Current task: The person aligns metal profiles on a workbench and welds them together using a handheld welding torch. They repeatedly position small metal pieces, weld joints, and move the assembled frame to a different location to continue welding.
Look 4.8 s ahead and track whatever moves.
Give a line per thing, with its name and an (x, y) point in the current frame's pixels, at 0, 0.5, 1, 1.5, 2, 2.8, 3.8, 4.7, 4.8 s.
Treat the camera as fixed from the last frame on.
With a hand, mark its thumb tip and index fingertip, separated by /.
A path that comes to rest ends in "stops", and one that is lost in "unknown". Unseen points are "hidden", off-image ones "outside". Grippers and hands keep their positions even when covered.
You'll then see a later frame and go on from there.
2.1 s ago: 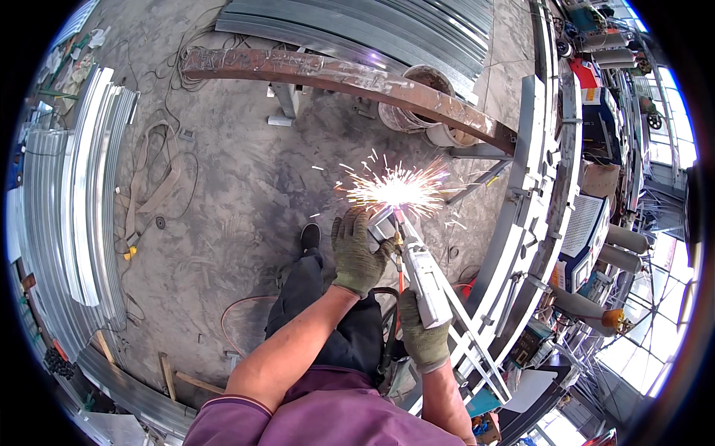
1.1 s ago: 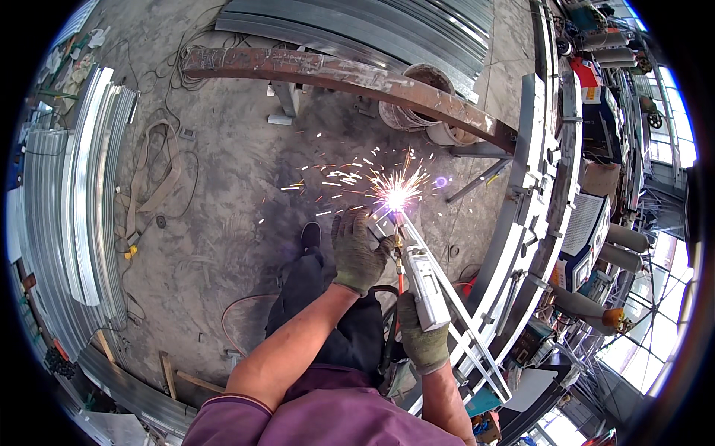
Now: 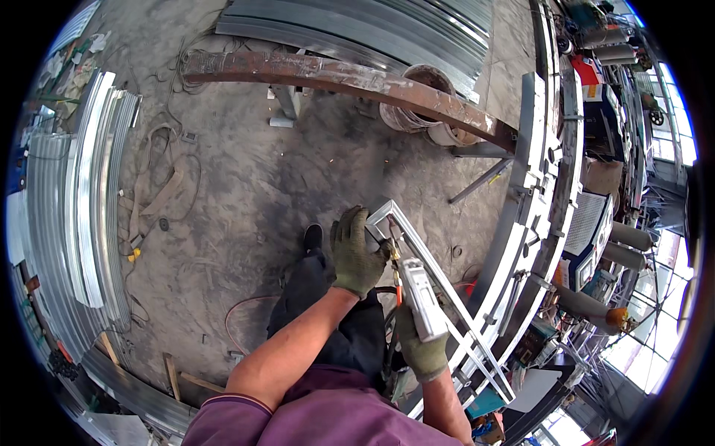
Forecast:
silver handheld welding torch: (419, 293) (502, 295) (457, 240) (455, 230) stops
left hand: (386, 244)/(364, 209) (422, 310)/(426, 281) (440, 279)/(433, 258) (445, 270)/(434, 246) stops
right hand: (402, 310)/(403, 303) (489, 327)/(490, 312) (471, 264)/(464, 248) (467, 253)/(455, 234) (465, 256)/(454, 237) (465, 255)/(453, 236) (464, 257)/(458, 240) stops

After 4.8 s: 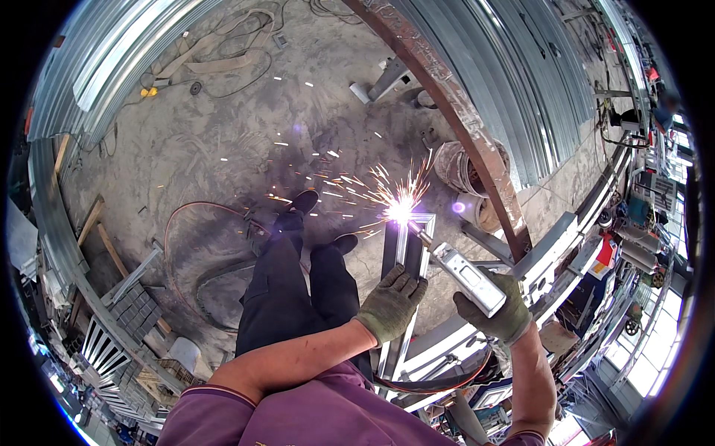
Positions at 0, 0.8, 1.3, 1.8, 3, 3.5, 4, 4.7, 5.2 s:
silver handheld welding torch: (465, 275) (466, 278) (468, 280) (464, 284) (435, 288) (440, 292) (402, 303) (397, 339) (415, 356)
ball-peen hammer with metal handle: hidden hidden hidden hidden hidden (497, 384) (432, 374) (466, 375) (497, 183)
left hand: (416, 305)/(423, 282) (415, 304)/(422, 280) (415, 306)/(422, 281) (414, 307)/(421, 283) (400, 322)/(407, 299) (380, 343)/(404, 322) (386, 307)/(394, 297) (360, 324)/(379, 299) (370, 333)/(381, 311)
right hand: (460, 301)/(464, 283) (461, 302)/(466, 287) (463, 303)/(469, 292) (461, 307)/(468, 297) (434, 312)/(445, 294) (418, 331)/(444, 303) (413, 375)/(427, 374) (466, 380)/(464, 379) (510, 202)/(506, 188)

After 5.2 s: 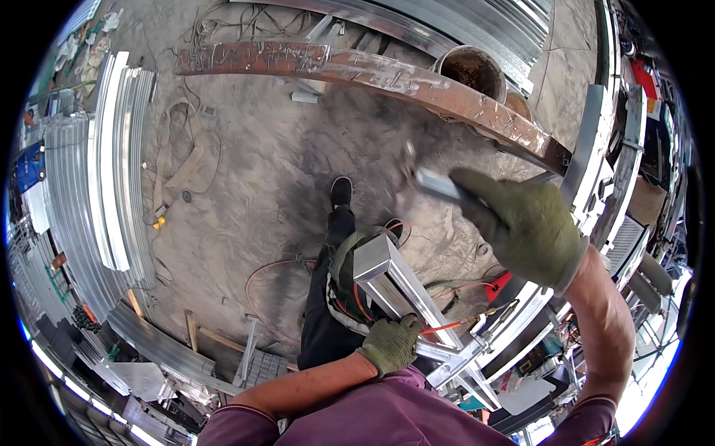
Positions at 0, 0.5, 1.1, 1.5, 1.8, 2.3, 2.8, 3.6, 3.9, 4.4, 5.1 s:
silver handheld welding torch: (460, 358) (466, 355) (462, 361) (469, 338) (481, 330) (492, 336) (499, 337) (495, 337) (495, 335) (492, 339) (456, 326)
ball-peen hammer with metal handle: (445, 186) (417, 168) (448, 272) (449, 218) (368, 213) (380, 157) (361, 162) (380, 201) (380, 180) (407, 231) (542, 343)
left hand: (410, 351)/(415, 327) (415, 352)/(417, 329) (414, 349)/(418, 329) (425, 333)/(422, 313) (432, 328)/(430, 305) (441, 328)/(446, 312) (448, 332)/(452, 316) (444, 333)/(449, 317) (442, 334)/(449, 317) (444, 340)/(444, 318) (426, 336)/(418, 321)
right hand: (471, 208)/(463, 181) (440, 199)/(432, 178) (458, 280)/(459, 261) (459, 256)/(457, 219) (384, 239)/(359, 205) (372, 190)/(370, 161) (363, 213)/(353, 181) (381, 239)/(361, 210) (373, 232)/(362, 193) (401, 272)/(381, 238) (527, 358)/(531, 355)

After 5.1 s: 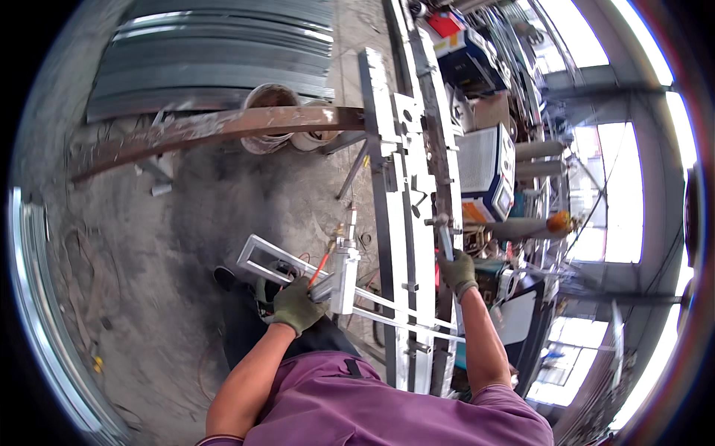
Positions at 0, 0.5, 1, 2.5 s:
silver handheld welding torch: (344, 273) (280, 264) (299, 270) (199, 337)
ball-peen hammer with metal handle: (447, 243) (417, 248) (416, 245) (421, 272)
left hand: (327, 297)/(312, 291) (293, 297)/(284, 284) (304, 296)/(300, 281) (164, 346)/(178, 347)
right hand: (441, 260)/(444, 256) (413, 257)/(415, 252) (405, 256)/(411, 249) (173, 333)/(181, 334)

